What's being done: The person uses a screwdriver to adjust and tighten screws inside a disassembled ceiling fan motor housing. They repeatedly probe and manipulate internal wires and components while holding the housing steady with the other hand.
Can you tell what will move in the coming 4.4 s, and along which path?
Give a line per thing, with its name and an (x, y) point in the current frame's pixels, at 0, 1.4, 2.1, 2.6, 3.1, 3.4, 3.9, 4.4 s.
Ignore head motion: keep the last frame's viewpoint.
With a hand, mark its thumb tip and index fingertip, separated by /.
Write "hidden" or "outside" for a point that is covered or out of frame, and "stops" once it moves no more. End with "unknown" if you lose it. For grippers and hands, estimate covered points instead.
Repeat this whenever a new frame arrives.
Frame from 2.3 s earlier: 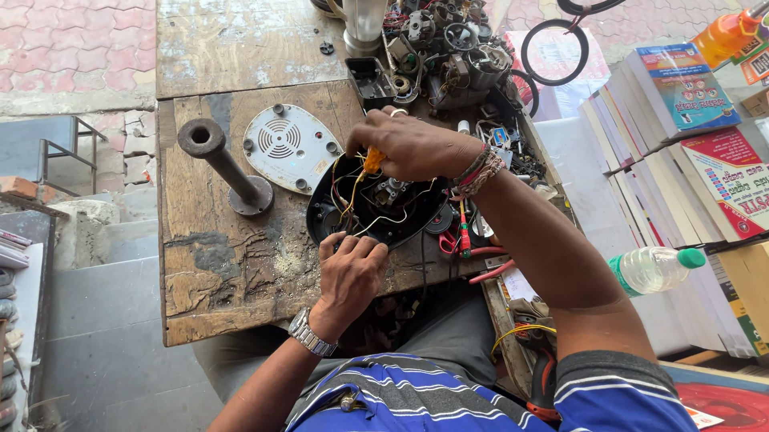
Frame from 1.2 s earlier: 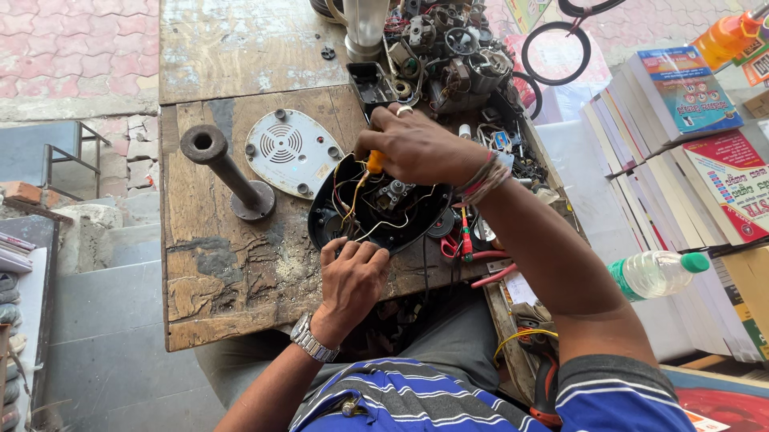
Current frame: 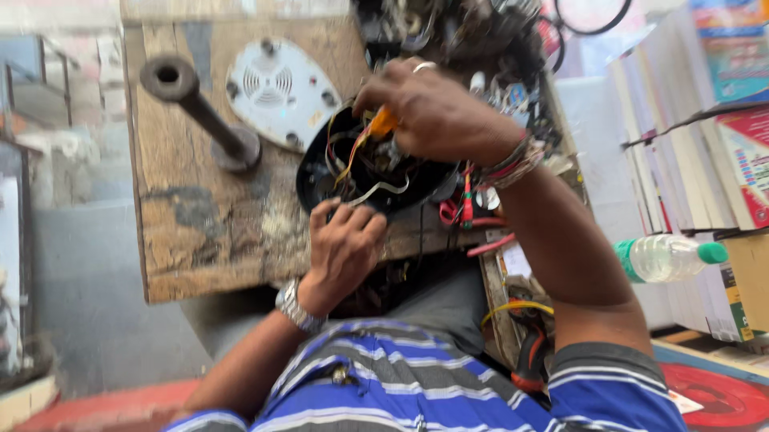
orange-handled screwdriver: (379, 125) (451, 88) (450, 155) (455, 150) stops
black motor housing with wires: (370, 166) (338, 131) (355, 151) (360, 147) stops
left hand: (380, 224)/(378, 226) (383, 210)/(372, 201) (382, 235)/(365, 234) (392, 230)/(373, 228) stops
right hand: (376, 123)/(363, 92) (457, 85)/(467, 41) (455, 160)/(457, 123) (462, 153)/(465, 117) (460, 150)/(462, 110) (458, 149)/(459, 110) (457, 147)/(460, 107) (454, 128)/(444, 123)

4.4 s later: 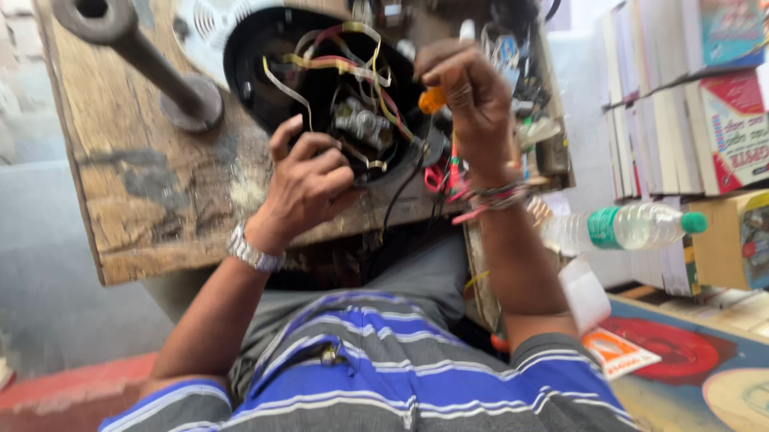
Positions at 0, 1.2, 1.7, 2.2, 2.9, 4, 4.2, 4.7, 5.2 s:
orange-handled screwdriver: (431, 101) (421, 105) (422, 103) (424, 118) (414, 123) (421, 94) (423, 91) (416, 90) (424, 66)
black motor housing with wires: (329, 98) (320, 120) (327, 117) (322, 138) (318, 128) (334, 114) (333, 110) (330, 106) (329, 105)
left hand: (363, 190)/(342, 187) (355, 204)/(333, 204) (360, 200)/(336, 197) (353, 217)/(336, 218) (352, 214)/(334, 210) (364, 190)/(344, 184) (363, 186)/(343, 180) (357, 182)/(339, 174) (353, 183)/(341, 172)
right hand: (438, 77)/(427, 71) (435, 75)/(419, 95) (443, 64)/(426, 58) (442, 90)/(426, 103) (441, 86)/(427, 84) (410, 71)/(410, 64) (422, 93)/(430, 72) (401, 92)/(388, 70) (406, 74)/(419, 54)

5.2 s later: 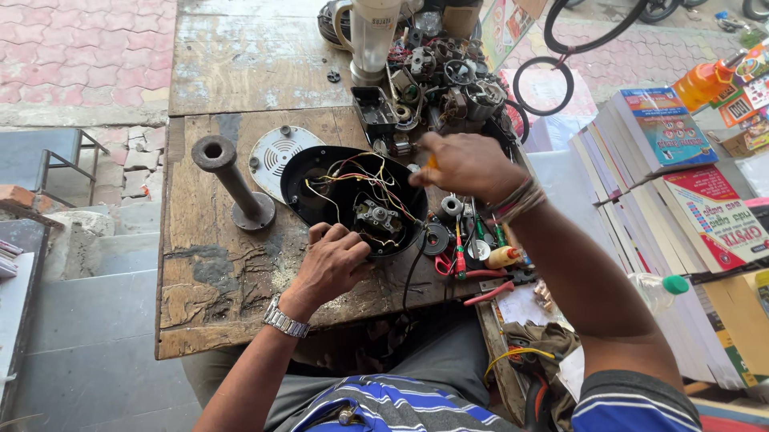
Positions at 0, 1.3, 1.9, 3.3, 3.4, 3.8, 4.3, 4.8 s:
orange-handled screwdriver: (429, 168) (422, 187) (422, 176) (423, 183) (423, 180) (420, 181) (426, 168) (410, 168)
black motor housing with wires: (353, 202) (351, 207) (352, 204) (351, 202) (351, 202) (350, 203) (351, 198) (350, 218)
left hand: (373, 268)/(362, 257) (372, 271)/(360, 266) (371, 268)/(360, 264) (370, 264)/(359, 261) (369, 265)/(358, 261) (369, 266)/(358, 260) (377, 259)/(368, 255) (396, 267)/(398, 264)
right hand: (414, 174)/(424, 160) (413, 173)/(425, 166) (413, 187)/(411, 160) (417, 173)/(430, 166) (416, 183)/(409, 166) (413, 183)/(409, 168) (416, 167)/(424, 159) (403, 156)/(424, 148)

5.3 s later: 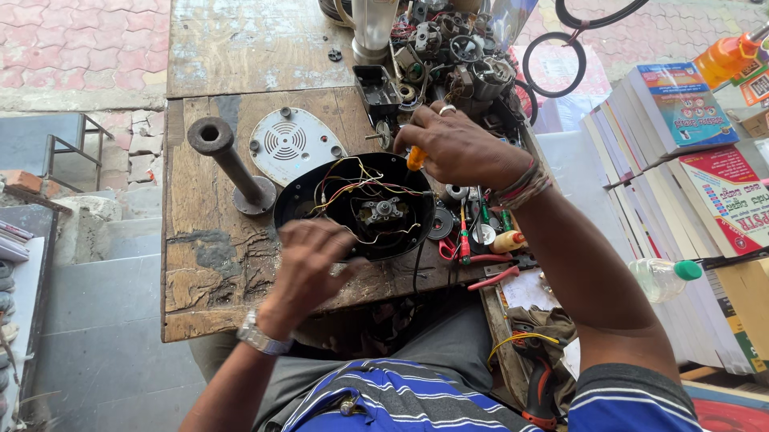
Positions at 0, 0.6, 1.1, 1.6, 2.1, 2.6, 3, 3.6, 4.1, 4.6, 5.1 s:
orange-handled screwdriver: (415, 158) (427, 159) (485, 176) (510, 197) (476, 218) (464, 217) (465, 218) (506, 238) (441, 203) (429, 198) (428, 198)
black motor housing with wires: (354, 206) (355, 211) (365, 216) (367, 227) (387, 239) (396, 239) (395, 240) (386, 262) (396, 255) (401, 258) (402, 259)
left hand: (363, 262)/(348, 237) (278, 215)/(303, 212) (291, 231)/(306, 225) (294, 255)/(310, 240) (332, 296)/(338, 267) (347, 300)/(359, 282) (347, 300)/(360, 284) (340, 333)/(346, 297) (359, 330)/(361, 300) (369, 332)/(365, 297) (370, 333)/(366, 298)
right hand: (407, 162)/(404, 143) (416, 172)/(415, 144) (508, 180)/(525, 159) (535, 203)/(589, 178) (489, 223)/(512, 193) (464, 218)/(471, 185) (467, 220)/(475, 187) (522, 253)/(552, 231) (444, 206)/(456, 180) (430, 201)/(438, 170) (428, 201)/(434, 170)

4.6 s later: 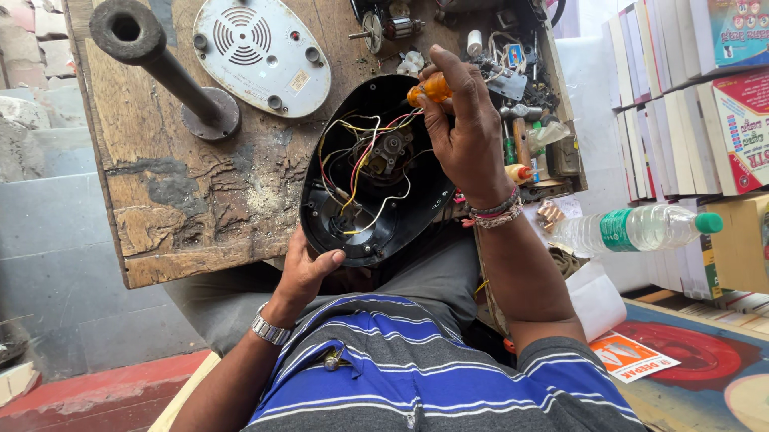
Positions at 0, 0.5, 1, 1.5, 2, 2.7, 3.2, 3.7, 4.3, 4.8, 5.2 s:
orange-handled screwdriver: (421, 94) (419, 94) (531, 130) (462, 126) (461, 129) (459, 131) (458, 130) (448, 134) (457, 125) (456, 121) (475, 126)
black motor housing with wires: (379, 170) (380, 172) (380, 170) (375, 161) (374, 160) (371, 161) (371, 161) (370, 157) (371, 156) (372, 146) (368, 152)
left hand: (342, 255)/(337, 214) (342, 256)/(338, 216) (339, 254)/(336, 213) (333, 244)/(330, 207) (330, 244)/(329, 208) (327, 245)/(327, 208) (327, 245)/(328, 209) (326, 236)/(328, 205) (324, 232)/(327, 202) (318, 218)/(328, 193) (307, 219)/(322, 188)
right hand: (420, 98)/(436, 51) (418, 98)/(431, 51) (539, 138)/(573, 121) (461, 127)/(478, 83) (458, 132)/(475, 87) (456, 133)/(472, 92) (454, 132)/(471, 91) (458, 131)/(468, 102) (459, 119)/(497, 115) (456, 122)/(456, 92) (478, 122)/(500, 81)

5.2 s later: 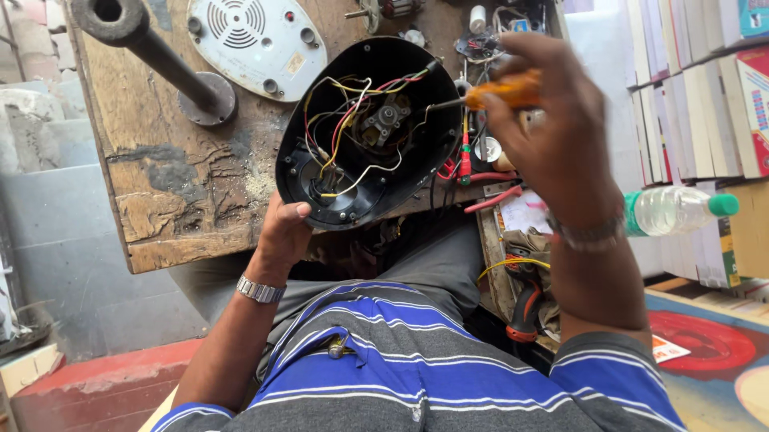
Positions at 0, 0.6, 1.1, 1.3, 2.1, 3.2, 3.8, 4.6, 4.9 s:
orange-handled screwdriver: (481, 97) (384, 110) (375, 102) (369, 105) (371, 89) (360, 94) (368, 79) (381, 94) (422, 91)
left hand: (305, 204)/(321, 171) (309, 194)/(329, 171) (313, 193)/(334, 177) (313, 193)/(334, 175) (312, 189)/(331, 170) (312, 184)/(327, 161) (314, 180)/(327, 158) (318, 185)/(328, 155) (313, 189)/(326, 156)
right hand: (483, 94)/(508, 44) (373, 109)/(381, 67) (361, 103)/(364, 66) (359, 106)/(360, 74) (348, 114)/(356, 67) (346, 98)/(327, 55) (363, 93)/(389, 55) (377, 108)/(384, 63) (437, 96)/(456, 56)

